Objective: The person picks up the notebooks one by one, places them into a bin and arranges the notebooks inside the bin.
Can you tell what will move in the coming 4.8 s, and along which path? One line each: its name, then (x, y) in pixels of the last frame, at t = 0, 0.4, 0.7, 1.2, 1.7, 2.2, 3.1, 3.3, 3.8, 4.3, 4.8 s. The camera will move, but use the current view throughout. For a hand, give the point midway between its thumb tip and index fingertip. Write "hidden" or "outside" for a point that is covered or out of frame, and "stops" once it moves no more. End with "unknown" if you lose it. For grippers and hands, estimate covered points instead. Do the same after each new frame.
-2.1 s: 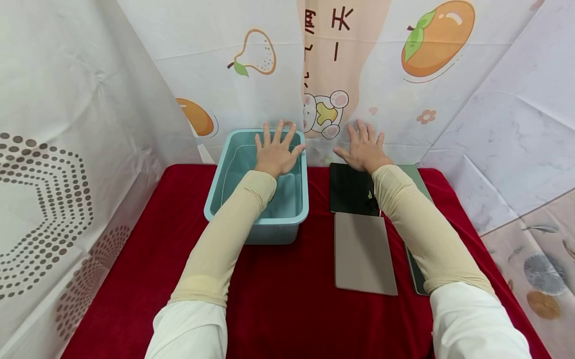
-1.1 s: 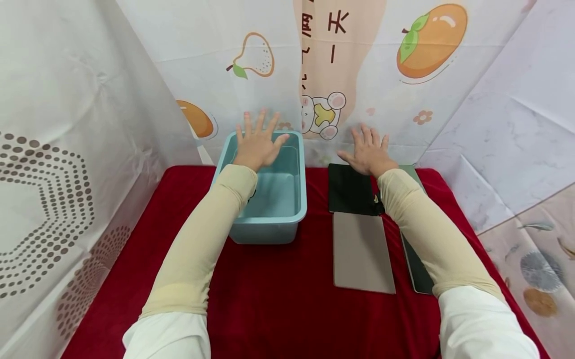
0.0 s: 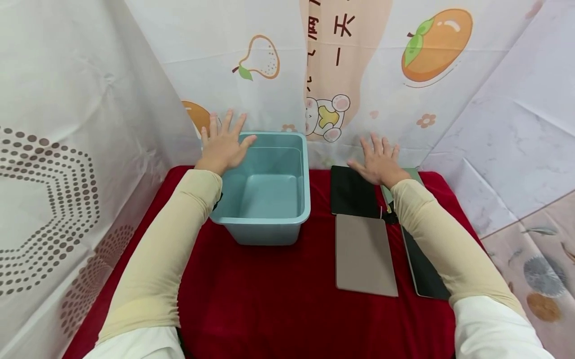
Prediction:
left hand: (247, 122) (238, 128) (233, 135) (228, 147) (226, 158) (226, 164) stops
right hand: (354, 149) (357, 152) (359, 157) (363, 167) (362, 173) (363, 181) (361, 191) (361, 194) (364, 200) stops

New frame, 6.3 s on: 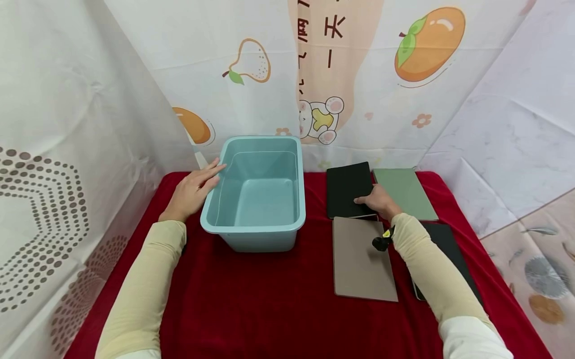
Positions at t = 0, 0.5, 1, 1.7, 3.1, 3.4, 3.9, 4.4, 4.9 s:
black notebook: (349, 189) (350, 189) (350, 187) (351, 182) (353, 167) (351, 163) (346, 156) (342, 153) (330, 154)
right hand: (358, 195) (365, 187) (364, 185) (367, 178) (371, 165) (368, 162) (364, 155) (360, 151) (348, 152)

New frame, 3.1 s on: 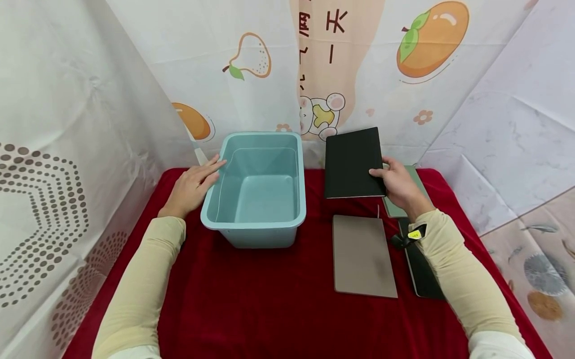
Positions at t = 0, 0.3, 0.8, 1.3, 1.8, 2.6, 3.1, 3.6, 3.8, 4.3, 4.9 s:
black notebook: (354, 164) (352, 160) (347, 153) (343, 150) (331, 150) (312, 145) (302, 146) (293, 149) (287, 149) (277, 153) (270, 158)
right hand: (372, 162) (369, 159) (365, 152) (361, 148) (349, 148) (327, 142) (315, 141) (305, 143) (300, 143) (292, 138) (278, 147)

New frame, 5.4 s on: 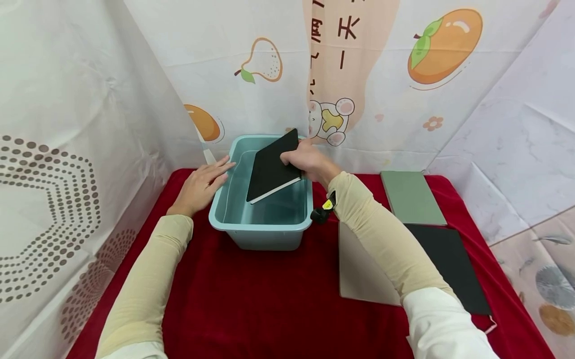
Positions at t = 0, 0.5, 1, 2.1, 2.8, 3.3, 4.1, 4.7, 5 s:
black notebook: (274, 166) (268, 169) (263, 173) (257, 178) (255, 181) (256, 184) (255, 187) stops
right hand: (284, 156) (278, 162) (271, 163) (263, 168) (265, 165) (265, 168) (261, 172) (259, 175) (258, 177)

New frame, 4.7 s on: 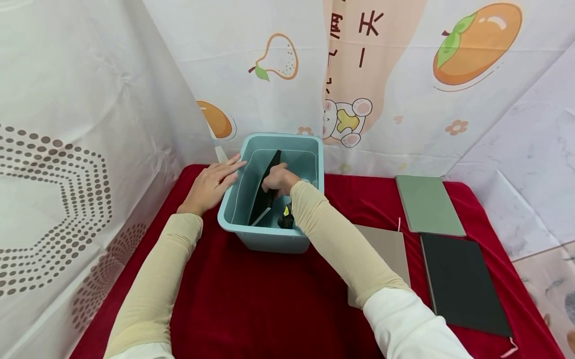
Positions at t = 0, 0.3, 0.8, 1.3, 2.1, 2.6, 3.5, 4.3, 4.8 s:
black notebook: (266, 188) (267, 190) (272, 193) (274, 195) (272, 204) (276, 205) stops
right hand: (270, 175) (269, 177) (274, 188) (276, 181) (264, 179) (266, 170) (268, 155) (272, 147) (277, 147)

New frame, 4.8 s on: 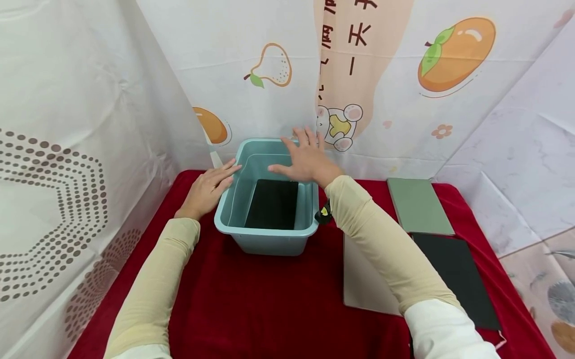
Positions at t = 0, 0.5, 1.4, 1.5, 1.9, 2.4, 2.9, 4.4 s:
right hand: (272, 151) (284, 150) (308, 160) (310, 160) (322, 165) (336, 173) (353, 186) (379, 213)

